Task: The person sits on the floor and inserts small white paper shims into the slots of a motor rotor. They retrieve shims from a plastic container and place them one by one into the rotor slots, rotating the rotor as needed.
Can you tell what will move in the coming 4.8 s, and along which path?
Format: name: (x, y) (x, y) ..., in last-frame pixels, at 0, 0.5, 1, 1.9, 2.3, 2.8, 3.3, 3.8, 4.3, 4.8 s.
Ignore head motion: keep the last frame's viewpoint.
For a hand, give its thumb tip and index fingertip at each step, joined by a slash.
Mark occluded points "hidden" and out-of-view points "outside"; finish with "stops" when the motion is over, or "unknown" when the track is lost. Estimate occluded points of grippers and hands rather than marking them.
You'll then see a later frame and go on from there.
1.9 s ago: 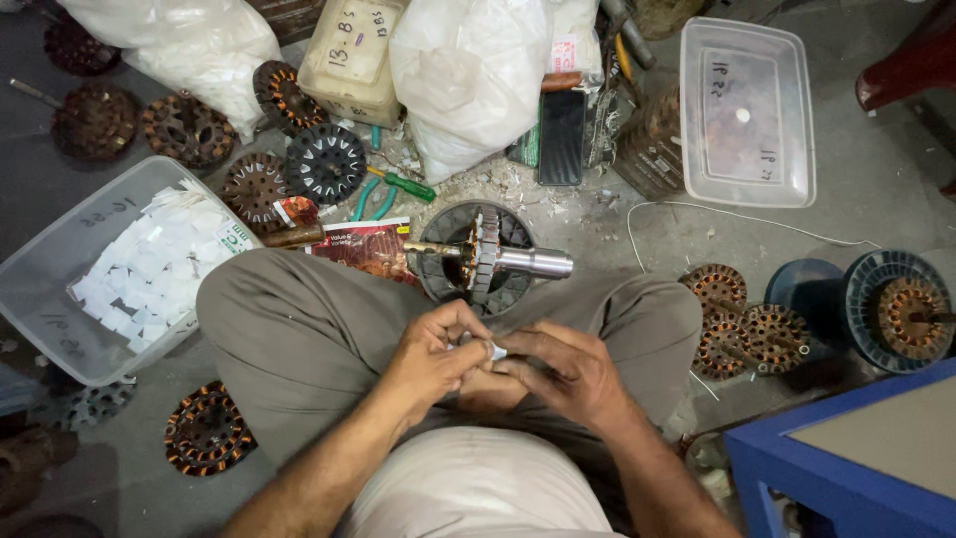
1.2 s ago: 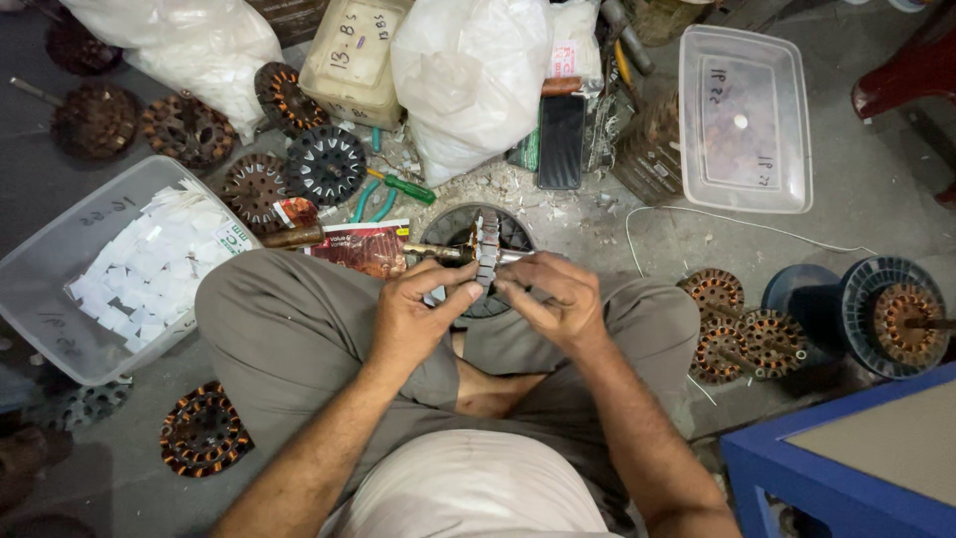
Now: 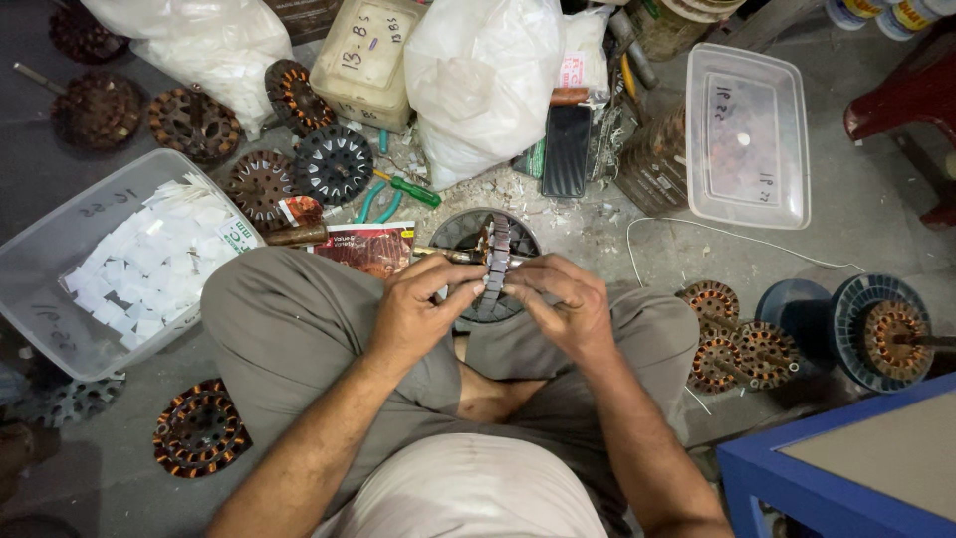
small white paper shim: hidden hidden hidden (503, 358) (509, 343) (498, 348) (503, 268) (494, 270) (497, 267) (502, 266)
left hand: (479, 290)/(480, 270) (476, 287)/(476, 276) (445, 267)/(467, 264) (491, 349)/(503, 345) (503, 349)/(501, 332) (495, 343)/(488, 343) (481, 286)/(479, 255) (483, 284)/(485, 261) (482, 273)/(485, 255) (476, 278)/(478, 255)
right hand: (512, 287)/(516, 277) (508, 284)/(513, 247) (505, 291)/(518, 253) (520, 356)/(521, 345) (522, 358)/(520, 342) (508, 370)/(506, 335) (517, 279)/(519, 266) stops

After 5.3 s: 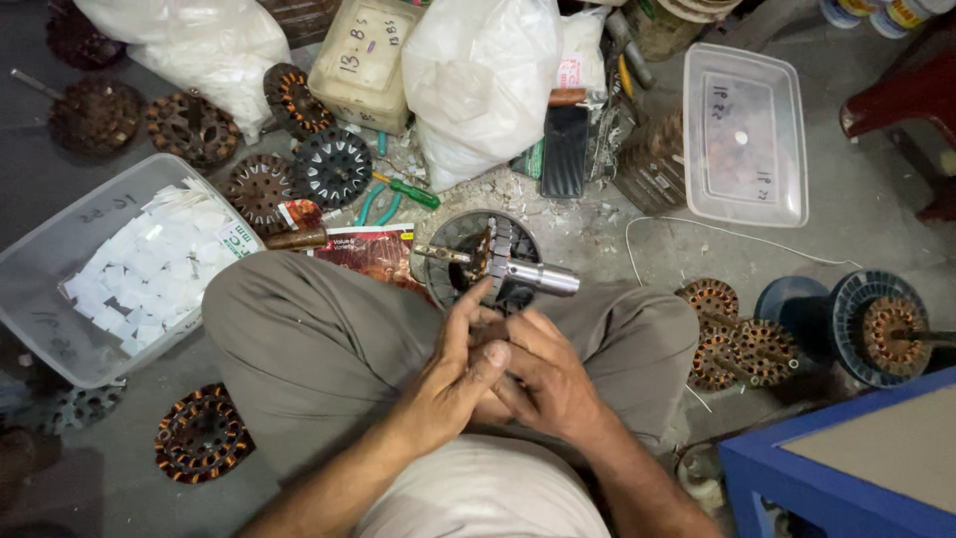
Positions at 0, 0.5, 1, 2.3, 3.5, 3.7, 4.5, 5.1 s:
small white paper shim: hidden (507, 354) (504, 353) (500, 288) hidden hidden hidden hidden
left hand: (499, 350)/(487, 283) (492, 349)/(500, 345) (499, 358)/(500, 343) (484, 304)/(482, 281) (478, 328)/(482, 216) (480, 321)/(475, 211) (490, 306)/(490, 246) (296, 233)/(276, 211)
right hand: (490, 379)/(486, 346) (523, 352)/(525, 343) (519, 361)/(518, 348) (508, 301)/(513, 280) (508, 290)/(521, 247) (510, 289)/(522, 248) (513, 273)/(519, 249) (538, 279)/(544, 255)

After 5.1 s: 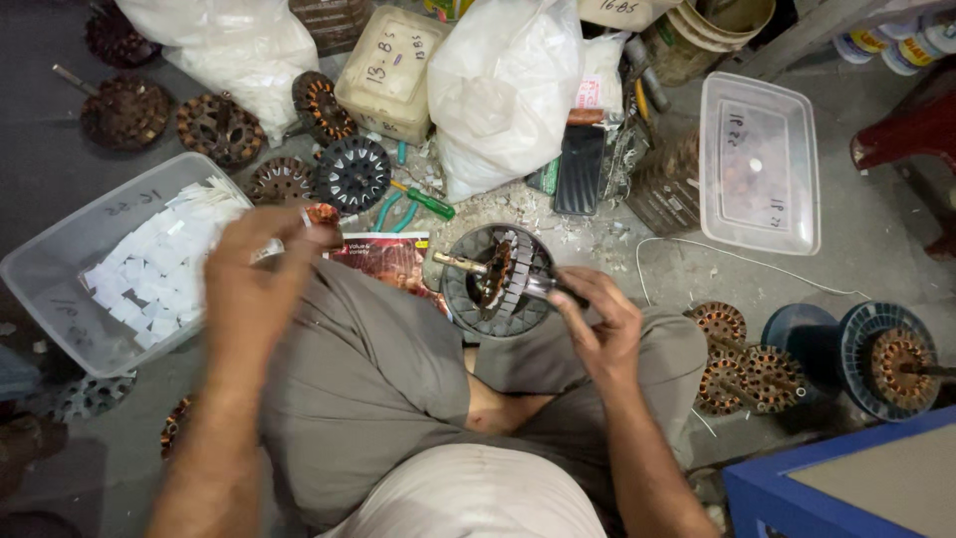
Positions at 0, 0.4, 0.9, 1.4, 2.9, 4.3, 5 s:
small white paper shim: hidden hidden hidden hidden (490, 346) (517, 296) (515, 295)
left hand: (321, 237)/(303, 215) (241, 269)/(233, 246) (229, 274)/(214, 244) (208, 262)/(198, 244) (476, 357)/(478, 349) (502, 310)/(501, 285) (502, 289)/(505, 276)
right hand: (553, 294)/(560, 272) (571, 303)/(578, 287) (566, 308)/(571, 290) (568, 310)/(573, 291) (502, 357)/(502, 340) (530, 298)/(533, 285) (532, 299)/(534, 289)

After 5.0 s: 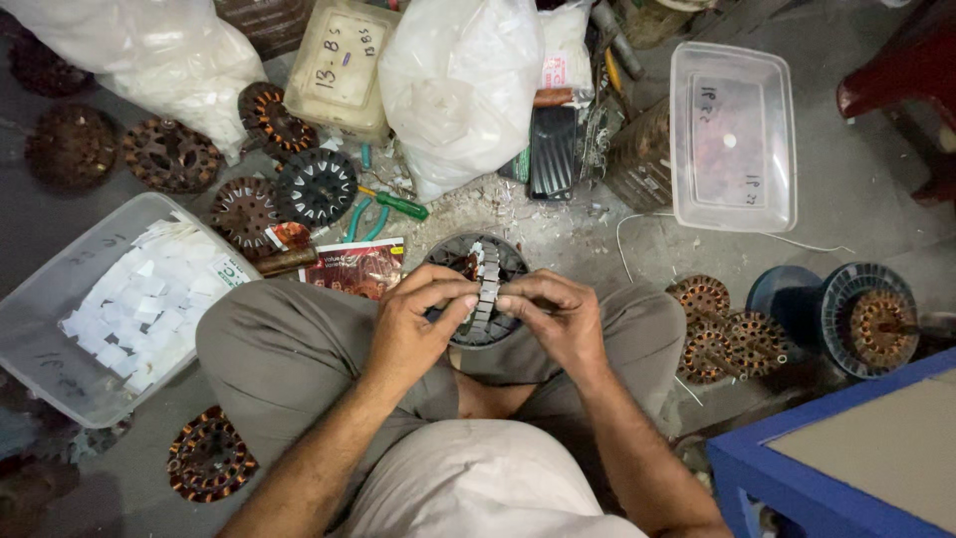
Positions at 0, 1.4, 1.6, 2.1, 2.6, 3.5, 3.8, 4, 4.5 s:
small white paper shim: hidden hidden hidden (165, 301) (381, 331) (486, 359) (496, 333) (487, 310) (496, 307)
left hand: (472, 301)/(474, 287) (251, 257)/(250, 252) (161, 266)/(149, 252) (188, 299)/(169, 280) (368, 344)/(369, 332) (481, 357)/(476, 356) (477, 341)/(474, 325) (473, 327)/(472, 303) (467, 318)/(469, 298)
right hand: (505, 303)/(506, 294) (537, 302)/(534, 286) (555, 299)/(554, 284) (547, 304)/(549, 286) (494, 354)/(492, 336) (497, 375)/(498, 348) (504, 346)/(506, 326) (502, 322)/(508, 306) (502, 321)/(512, 287)

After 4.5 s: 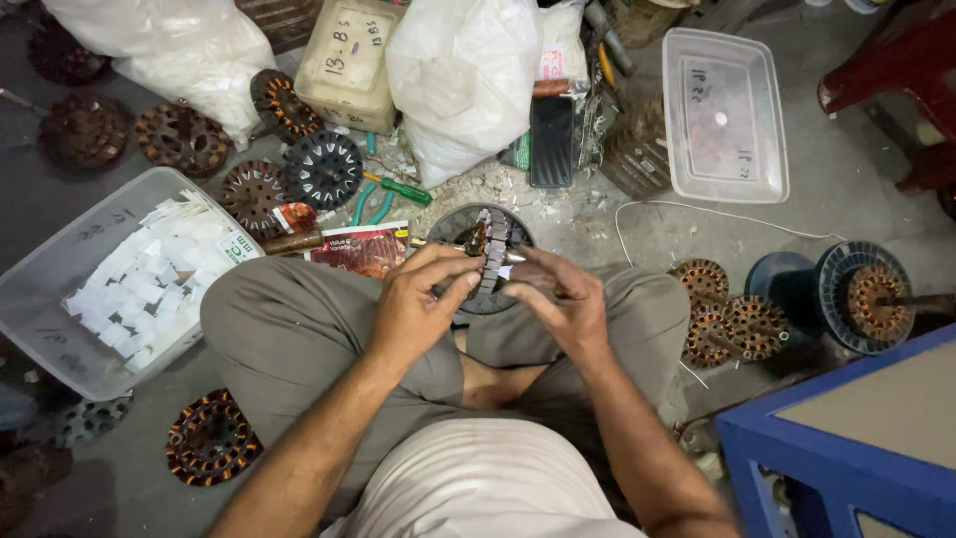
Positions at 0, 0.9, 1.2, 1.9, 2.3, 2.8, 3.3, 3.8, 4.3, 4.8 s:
small white paper shim: hidden hidden hidden hidden hidden (258, 250) (495, 317) (499, 344) (509, 260) (500, 256)
left hand: (476, 281)/(478, 261) (456, 307)/(457, 222) (474, 284)/(458, 190) (226, 267)/(204, 250) (217, 269)/(201, 267) (259, 263)/(250, 261) (471, 352)/(483, 325) (490, 348)/(489, 342) (482, 281)/(476, 259) (489, 271)/(487, 239)
right hand: (509, 288)/(519, 254) (502, 273)/(511, 231) (496, 277)/(509, 238) (538, 276)/(545, 248) (539, 283)/(545, 261) (496, 327)/(494, 299) (500, 335)/(499, 325) (508, 347)/(510, 339) (516, 276)/(519, 259) (508, 251)/(506, 244)

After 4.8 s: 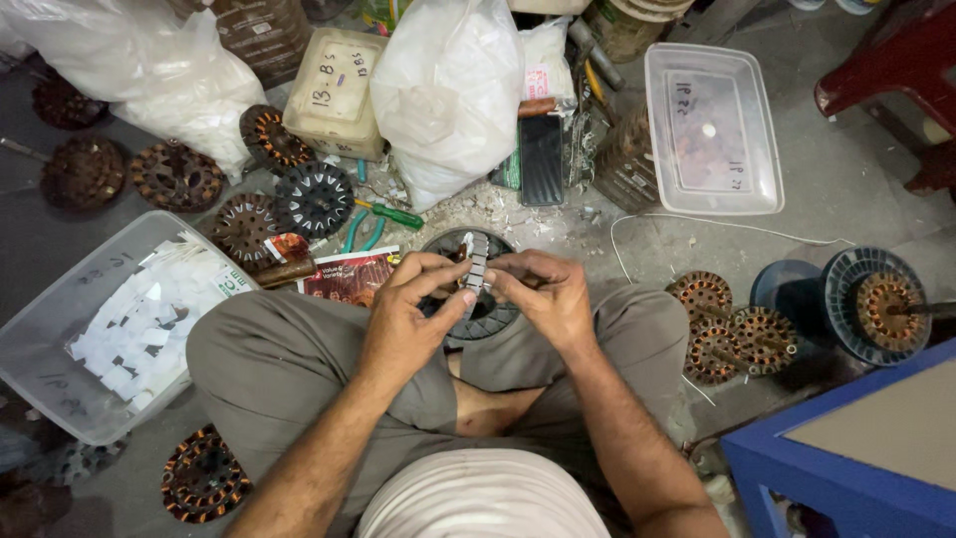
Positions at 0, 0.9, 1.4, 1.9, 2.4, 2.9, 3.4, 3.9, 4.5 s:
clear plastic container of paper shims: (118, 324) (118, 324) (118, 324) (118, 324) (122, 342) stops
small white paper shim: hidden hidden hidden hidden hidden (152, 322) (442, 361) (472, 375) (485, 299)
left hand: (472, 297)/(469, 265) (466, 274)/(465, 261) (468, 274)/(470, 260) (194, 321)/(182, 303) (207, 331)/(202, 328) (153, 322)/(140, 315) (430, 370)/(425, 351) (459, 375)/(456, 369) (461, 320)/(455, 297)
right hand: (494, 275)/(493, 268) (493, 282)/(496, 271) (492, 284)/(495, 266) (546, 292)/(545, 279) (538, 298)/(538, 286) (528, 303)/(529, 287) (464, 378)/(461, 359) (484, 380)/(484, 367) (493, 312)/(494, 294)

